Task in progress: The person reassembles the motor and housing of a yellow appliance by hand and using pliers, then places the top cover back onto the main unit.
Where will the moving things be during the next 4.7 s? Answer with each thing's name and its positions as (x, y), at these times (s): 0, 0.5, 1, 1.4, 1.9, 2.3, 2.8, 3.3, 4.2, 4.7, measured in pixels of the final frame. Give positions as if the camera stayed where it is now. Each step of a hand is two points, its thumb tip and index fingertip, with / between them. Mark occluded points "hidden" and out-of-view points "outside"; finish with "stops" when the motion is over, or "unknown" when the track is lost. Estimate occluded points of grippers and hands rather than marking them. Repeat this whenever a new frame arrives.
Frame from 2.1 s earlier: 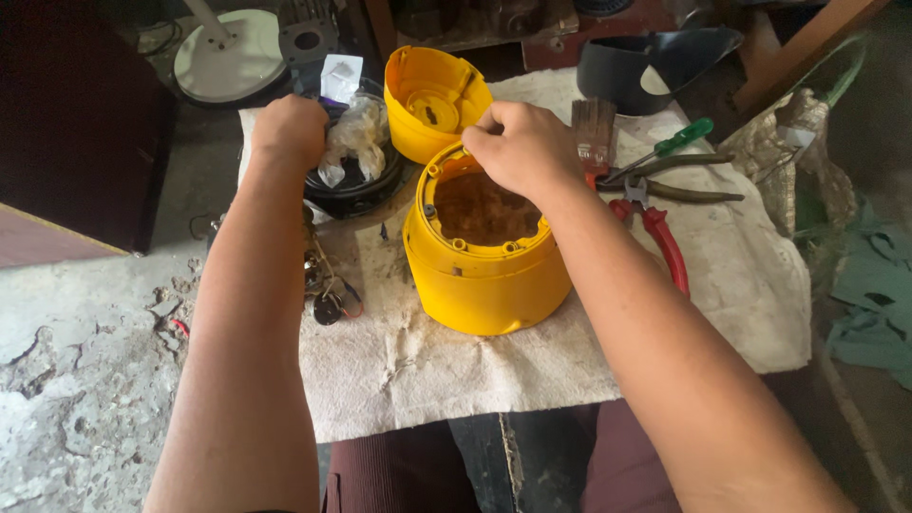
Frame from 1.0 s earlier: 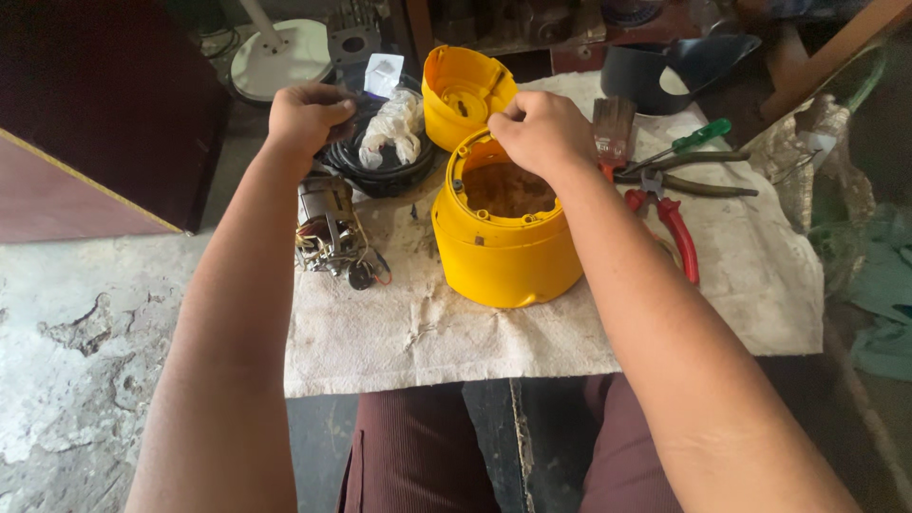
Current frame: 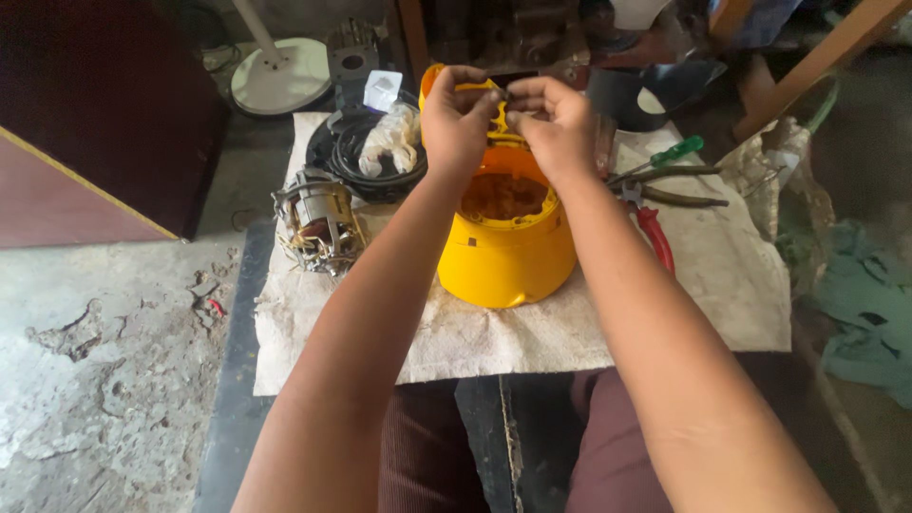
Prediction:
small black rubber pad: (504, 97) (499, 119) (535, 204) (517, 217) (513, 219) hidden hidden hidden hidden (522, 215)
left hand: (498, 92)/(484, 79) (478, 107)/(488, 89) (495, 126)/(508, 118) (491, 131)/(505, 125) (490, 130)/(503, 122) (486, 129)/(496, 122) (479, 131)/(493, 122) (480, 123)/(491, 113) (479, 120)/(489, 111) (472, 125)/(485, 115)
right hand: (509, 113)/(507, 86) (508, 113)/(507, 102) (548, 208)/(532, 193) (536, 221)/(524, 203) (519, 223)/(518, 200) (528, 223)/(541, 196) (520, 222)/(545, 146) (522, 224)/(559, 186) (528, 219)/(543, 163) (518, 130)/(529, 128)

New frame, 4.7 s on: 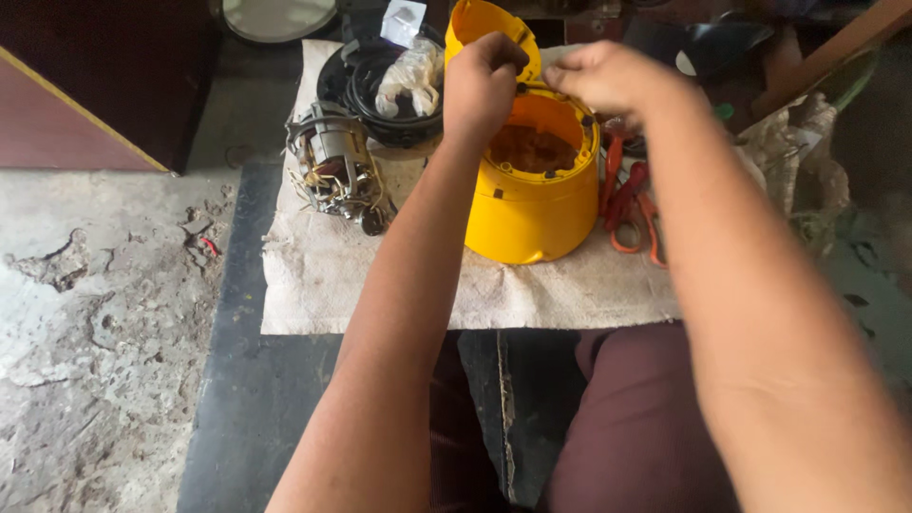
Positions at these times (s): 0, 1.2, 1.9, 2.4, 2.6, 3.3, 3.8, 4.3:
metal electric motor: (335, 164) (345, 165) (450, 104) (577, 30) (568, 50) (552, 63) (542, 67) (545, 79)
left hand: (505, 67)/(520, 57) (368, 141)/(296, 125) unknown
right hand: (551, 79)/(559, 78) (531, 80)/(554, 74) (602, 12)/outside outside (632, 16)/outside (596, 53)/(570, 35) (584, 74)/(576, 34) (602, 116)/(597, 97)

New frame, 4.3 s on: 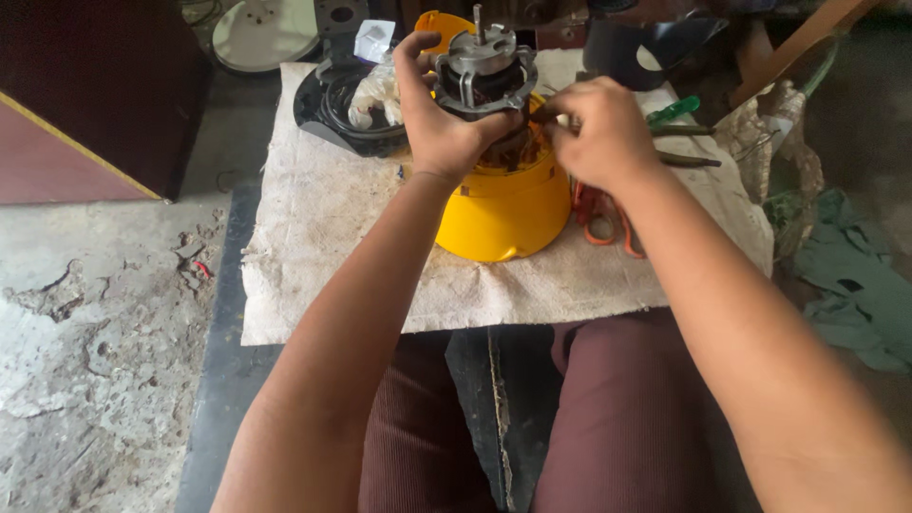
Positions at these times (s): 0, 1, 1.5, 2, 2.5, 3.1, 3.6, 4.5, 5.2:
metal electric motor: (484, 88) (499, 103) (507, 106) (503, 113) (503, 115) stops
left hand: (512, 115)/(435, 35) (513, 150)/(461, 44) (508, 158)/(492, 38) (484, 163)/(488, 56) (483, 160)/(488, 51) (483, 162)/(485, 56) (480, 166)/(490, 81) (517, 134)/(489, 78) (514, 119)/(479, 76)
right hand: (554, 120)/(548, 103) (537, 103)/(535, 97) (543, 109)/(542, 98) (535, 120)/(539, 105) (540, 117)/(541, 107) (540, 122)/(543, 109) (540, 127)/(542, 112) (560, 107)/(557, 95) (566, 117)/(556, 98)

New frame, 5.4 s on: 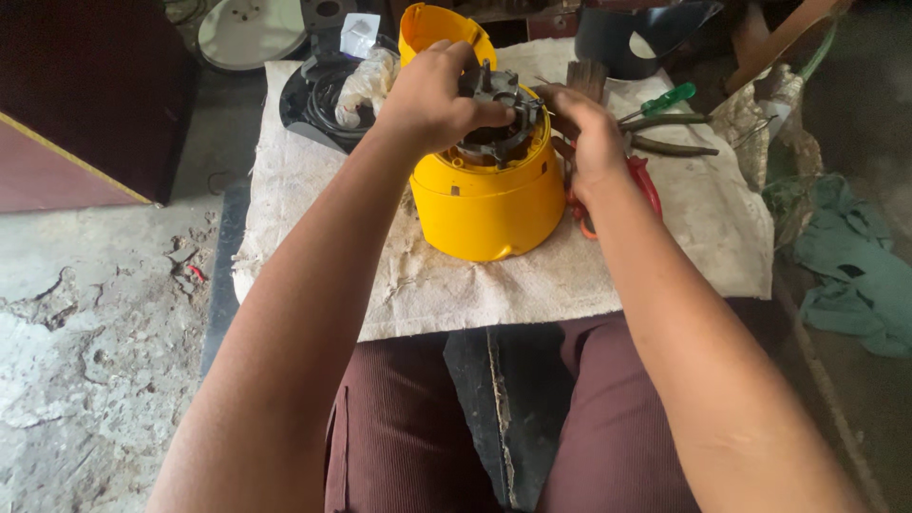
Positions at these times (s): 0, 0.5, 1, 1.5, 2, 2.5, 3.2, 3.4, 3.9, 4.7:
metal electric motor: (497, 118) (492, 119) (489, 123) (480, 132) (477, 129) (473, 133) (476, 138) (476, 138) (478, 118) (485, 121)
left hand: (506, 117)/(469, 71) (437, 73)/(460, 71) (439, 150)/(442, 113) (436, 148)/(432, 130) (434, 147)/(433, 140) (424, 143)/(431, 135) (424, 132)/(430, 130) (425, 132)/(431, 125) (423, 124)/(424, 115) (430, 125)/(432, 104)
right hand: (561, 101)/(543, 87) (557, 101)/(537, 102) (545, 90)/(535, 75) (446, 87)/(463, 77) (454, 87)/(478, 83) (451, 92)/(477, 89) (449, 96)/(474, 92) (448, 96)/(474, 92) (502, 55)/(495, 51) (548, 96)/(532, 87)

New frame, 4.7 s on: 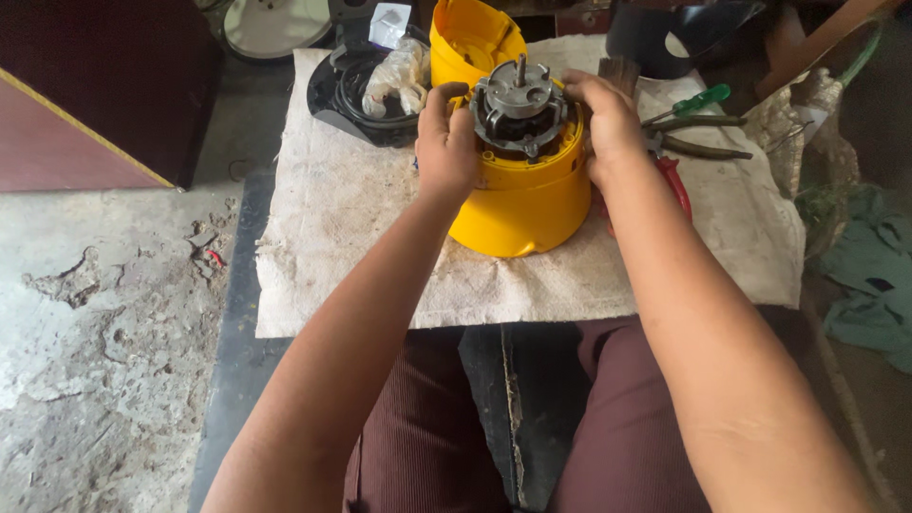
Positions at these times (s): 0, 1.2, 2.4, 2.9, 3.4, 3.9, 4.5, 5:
left hand: (462, 111)/(465, 90) (456, 111)/(465, 80) (480, 64)/(496, 59) (468, 92)/(474, 77) (459, 90)/(469, 82) (477, 120)/(465, 91) (475, 116)/(478, 96) (470, 84)/(475, 87)
right hand: (583, 85)/(566, 76) (575, 97)/(561, 87) (577, 91)/(565, 76) (577, 84)/(564, 71) (581, 91)/(572, 77) (578, 81)/(564, 69) (577, 77)/(561, 66) (569, 72)/(560, 72)

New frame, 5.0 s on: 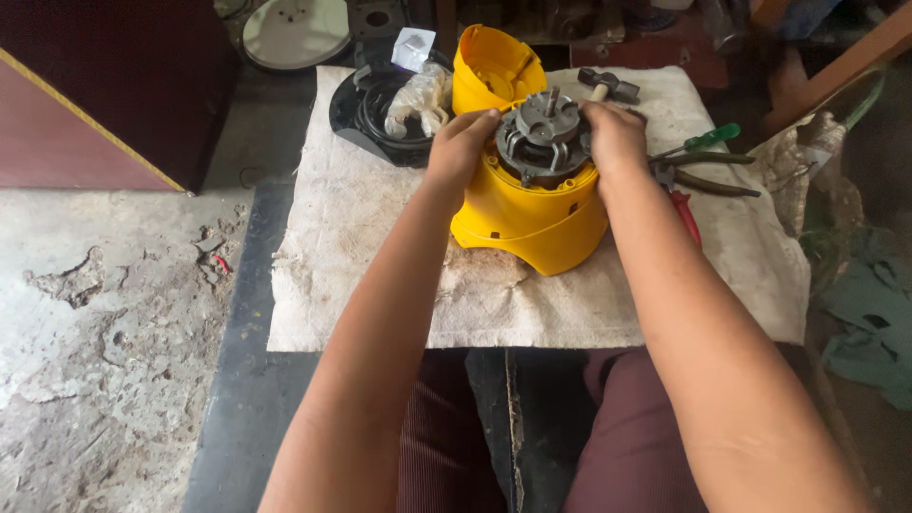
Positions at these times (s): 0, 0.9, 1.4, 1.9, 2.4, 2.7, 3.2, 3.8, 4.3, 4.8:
olive-handled pliers: (685, 171) (685, 171) (685, 171) (695, 164) (678, 136) (679, 129) (650, 154) (603, 176) (573, 219) (583, 190)
right hand: (587, 106)/(578, 104) (711, 200)/(694, 158) (690, 197)/(691, 132) (722, 204)/(730, 148) (709, 182)/(701, 141) (694, 176)/(681, 124) (693, 194)/(675, 146) (635, 217)/(611, 154) (616, 239)/(581, 191) (609, 209)/(584, 154)

